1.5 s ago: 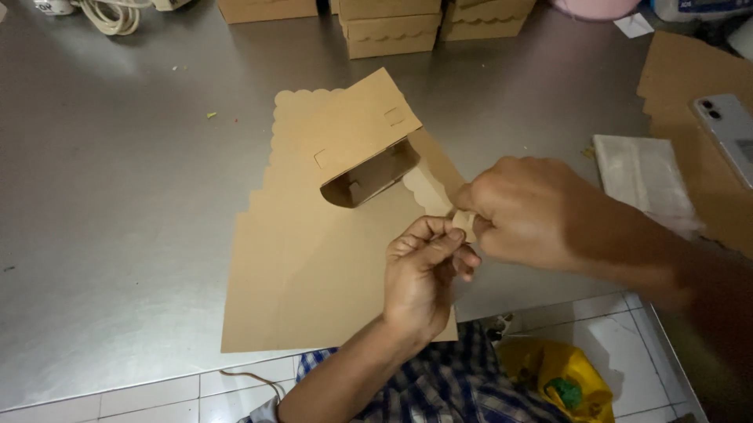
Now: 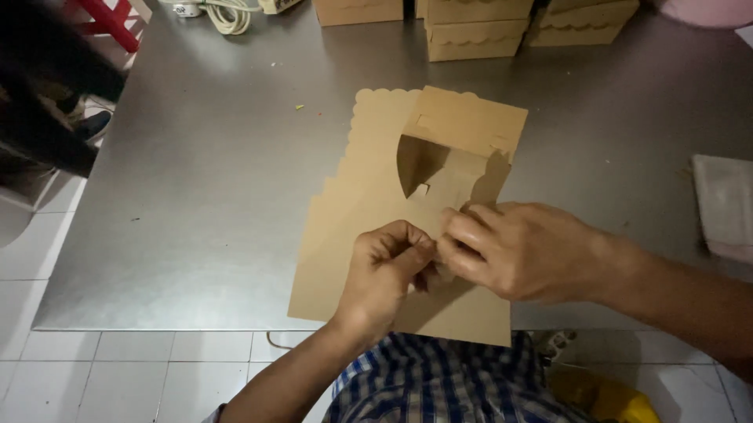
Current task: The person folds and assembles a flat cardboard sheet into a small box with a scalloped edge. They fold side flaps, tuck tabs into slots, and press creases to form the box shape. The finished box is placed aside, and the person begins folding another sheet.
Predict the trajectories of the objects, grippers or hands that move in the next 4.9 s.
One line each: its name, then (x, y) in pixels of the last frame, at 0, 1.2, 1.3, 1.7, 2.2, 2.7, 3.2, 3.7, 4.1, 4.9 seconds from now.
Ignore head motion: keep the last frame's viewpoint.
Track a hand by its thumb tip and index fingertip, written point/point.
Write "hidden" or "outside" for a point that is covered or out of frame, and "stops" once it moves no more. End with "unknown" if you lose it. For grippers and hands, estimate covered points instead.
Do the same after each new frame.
brown cardboard box with scalloped lid: (459, 165) (454, 172) (461, 177) (473, 176) (494, 167) (474, 152) (458, 148) (462, 138) (480, 173) (450, 184)
left hand: (432, 243)/(437, 259) (497, 259)/(501, 249) (512, 262)/(515, 250) (544, 260)/(552, 256) (538, 262)/(545, 265) (503, 249)/(512, 262) (510, 241)/(507, 260) (511, 236)/(512, 245) (546, 229)/(554, 220) (532, 153)/(537, 143)
right hand: (454, 253)/(447, 250) (525, 265)/(525, 245) (544, 259)/(557, 273) (579, 262)/(569, 269) (562, 269)/(555, 276) (551, 255)/(543, 252) (531, 250)/(524, 247) (537, 253)/(536, 214) (556, 234)/(572, 194) (490, 227)/(485, 221)

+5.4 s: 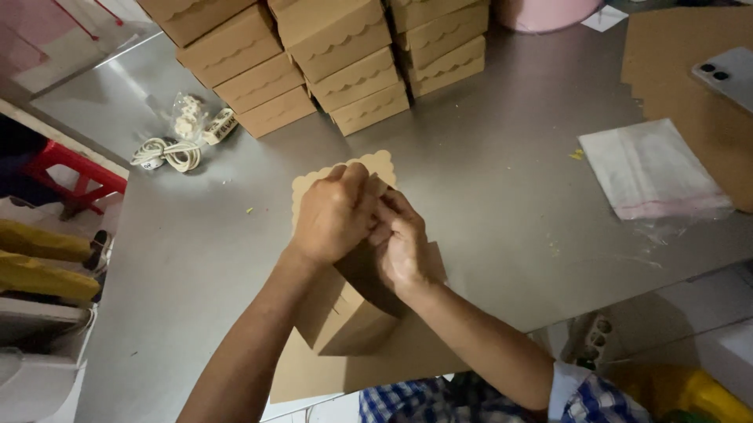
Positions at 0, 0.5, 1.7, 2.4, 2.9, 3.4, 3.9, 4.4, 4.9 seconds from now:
brown cardboard box with scalloped lid: (353, 282) (376, 268) (370, 274) (378, 273) (376, 272) (391, 268) (401, 270) stops
left hand: (374, 196)/(361, 192) (322, 202)/(329, 204) (301, 244)/(302, 256) (312, 266)/(298, 255) (309, 264)/(302, 264) (311, 261)/(310, 263) (323, 258)/(319, 261) (336, 263)/(319, 249) (315, 265)/(324, 258)
right hand: (371, 195)/(371, 194) (352, 213)/(349, 207) (324, 267)/(318, 257) (330, 255)/(319, 255) (327, 260)/(311, 250) (339, 261)/(326, 255) (361, 266)/(346, 253) (360, 267)/(337, 249) (368, 270)/(355, 247)

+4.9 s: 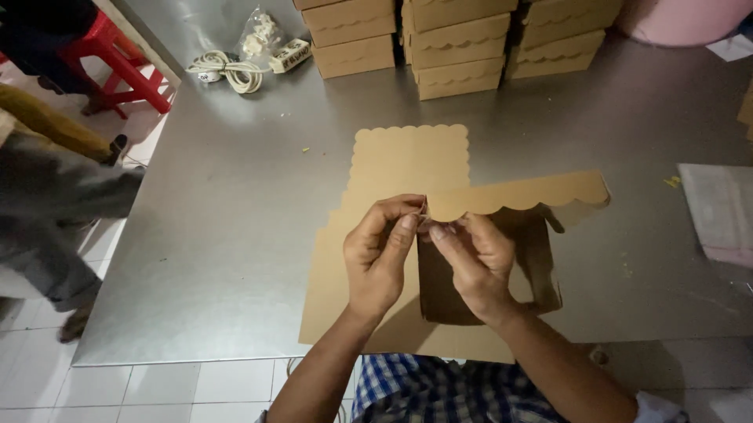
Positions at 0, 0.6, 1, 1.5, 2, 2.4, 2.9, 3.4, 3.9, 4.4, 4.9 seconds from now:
brown cardboard box with scalloped lid: (497, 247) (501, 248) (501, 249) (499, 244) (487, 239) (456, 246) (459, 271) (451, 250) (456, 258) (431, 348) (430, 354)
left hand: (411, 215)/(421, 211) (424, 224)/(428, 231) (431, 240)/(430, 222) (413, 233)/(425, 213) (414, 248)/(421, 216) (386, 317)/(344, 268) (435, 322)/(393, 273) (426, 232)/(390, 243) (430, 250)/(400, 224) (419, 316)/(452, 257) (447, 340)/(463, 283)
right hand: (442, 237)/(438, 210) (439, 246)/(445, 218) (442, 235)/(445, 206) (441, 244)/(438, 218) (425, 266)/(412, 237) (453, 300)/(439, 286) (583, 344)/(555, 263) (496, 234)/(513, 219) (500, 239)/(505, 232) (502, 351)/(481, 275) (503, 358)/(491, 300)

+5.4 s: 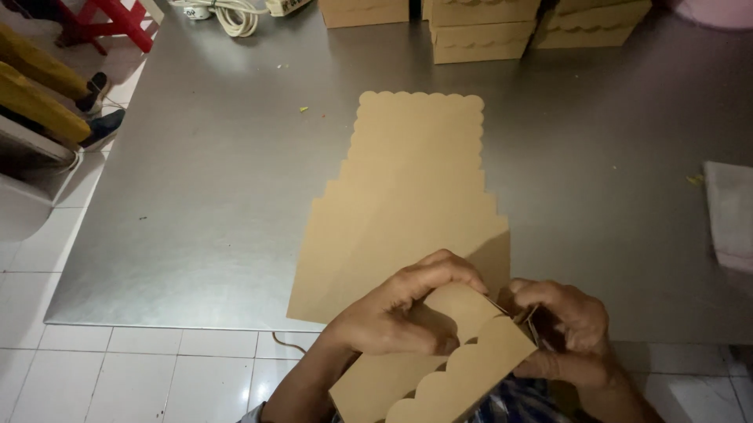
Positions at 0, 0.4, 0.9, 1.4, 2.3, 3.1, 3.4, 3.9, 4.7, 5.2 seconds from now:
brown cardboard box with scalloped lid: (433, 358) (437, 366) (445, 385) (451, 377) (454, 306) (439, 309) (441, 283) (453, 256) (447, 239) (451, 243)
left hand: (445, 345)/(487, 295) (445, 353)/(492, 305) (449, 369)/(498, 331) (465, 309)/(476, 277) (355, 260)/(354, 218) (407, 313)/(420, 280) (445, 299)/(362, 188) (418, 258)/(418, 202) (427, 230)/(405, 207) (418, 228)/(402, 203)
right hand: (510, 363)/(510, 314) (520, 371)/(518, 327) (552, 401)/(538, 368) (531, 409)/(519, 285) (511, 319)/(487, 245) (521, 328)/(491, 301) (477, 304)/(487, 224) (472, 293)/(487, 197) (438, 274)/(459, 209) (430, 283)/(457, 220)

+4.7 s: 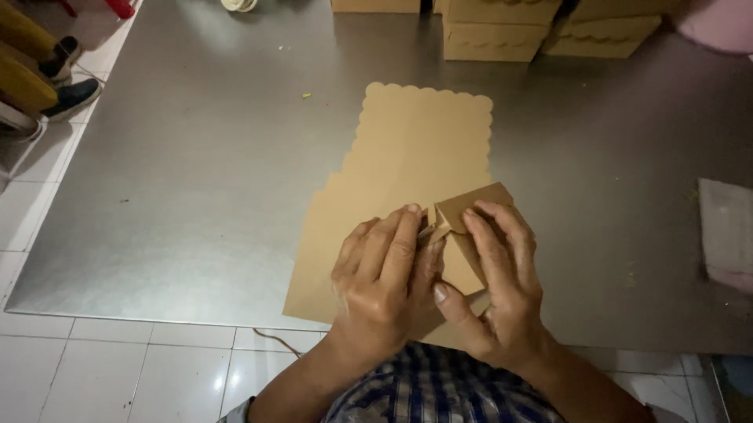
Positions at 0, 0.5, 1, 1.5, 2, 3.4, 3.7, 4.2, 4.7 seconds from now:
brown cardboard box with scalloped lid: (459, 247) (462, 251) (457, 248) (472, 233) (458, 211) (519, 259) (524, 263) (526, 257) (523, 256)
left hand: (439, 237)/(418, 212) (429, 234)/(415, 207) (420, 246)/(410, 226) (420, 258)/(423, 227) (373, 237)/(373, 221) (465, 326)/(448, 292) (432, 295)/(443, 295) (456, 303)/(448, 280) (440, 299)/(450, 295)
right hand: (446, 281)/(471, 216) (437, 290)/(469, 227) (429, 326)/(435, 273) (459, 314)/(468, 287) (487, 374)/(476, 339) (487, 307)/(484, 262) (468, 296)/(458, 281) (474, 287)/(465, 275) (469, 291)/(466, 271)

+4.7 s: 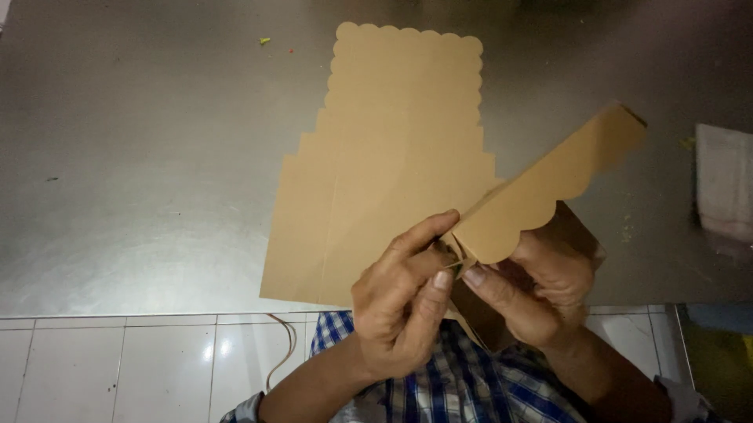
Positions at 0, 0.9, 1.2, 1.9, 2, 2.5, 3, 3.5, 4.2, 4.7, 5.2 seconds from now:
brown cardboard box with scalloped lid: (535, 223) (521, 216) (519, 211) (465, 197) (474, 196) (481, 199) (480, 199) (519, 272) (495, 201) (511, 209) (446, 171)
left hand: (442, 279)/(452, 273) (462, 290)/(450, 223) (465, 293)/(446, 237) (422, 196)/(405, 113) (428, 198)/(408, 125) (451, 177)/(407, 138) (460, 173)/(432, 145) (443, 313)/(438, 263) (514, 265)/(447, 169) (507, 253)/(471, 174) (436, 200)/(411, 170)
right hand: (471, 265)/(466, 241) (487, 275)/(493, 205) (470, 300)/(463, 275) (560, 259)/(553, 216) (575, 264)/(593, 194) (540, 244)/(568, 211) (531, 222)/(535, 204) (568, 281)/(565, 197) (507, 259)/(550, 164) (503, 264)/(538, 162) (428, 269)/(511, 172)

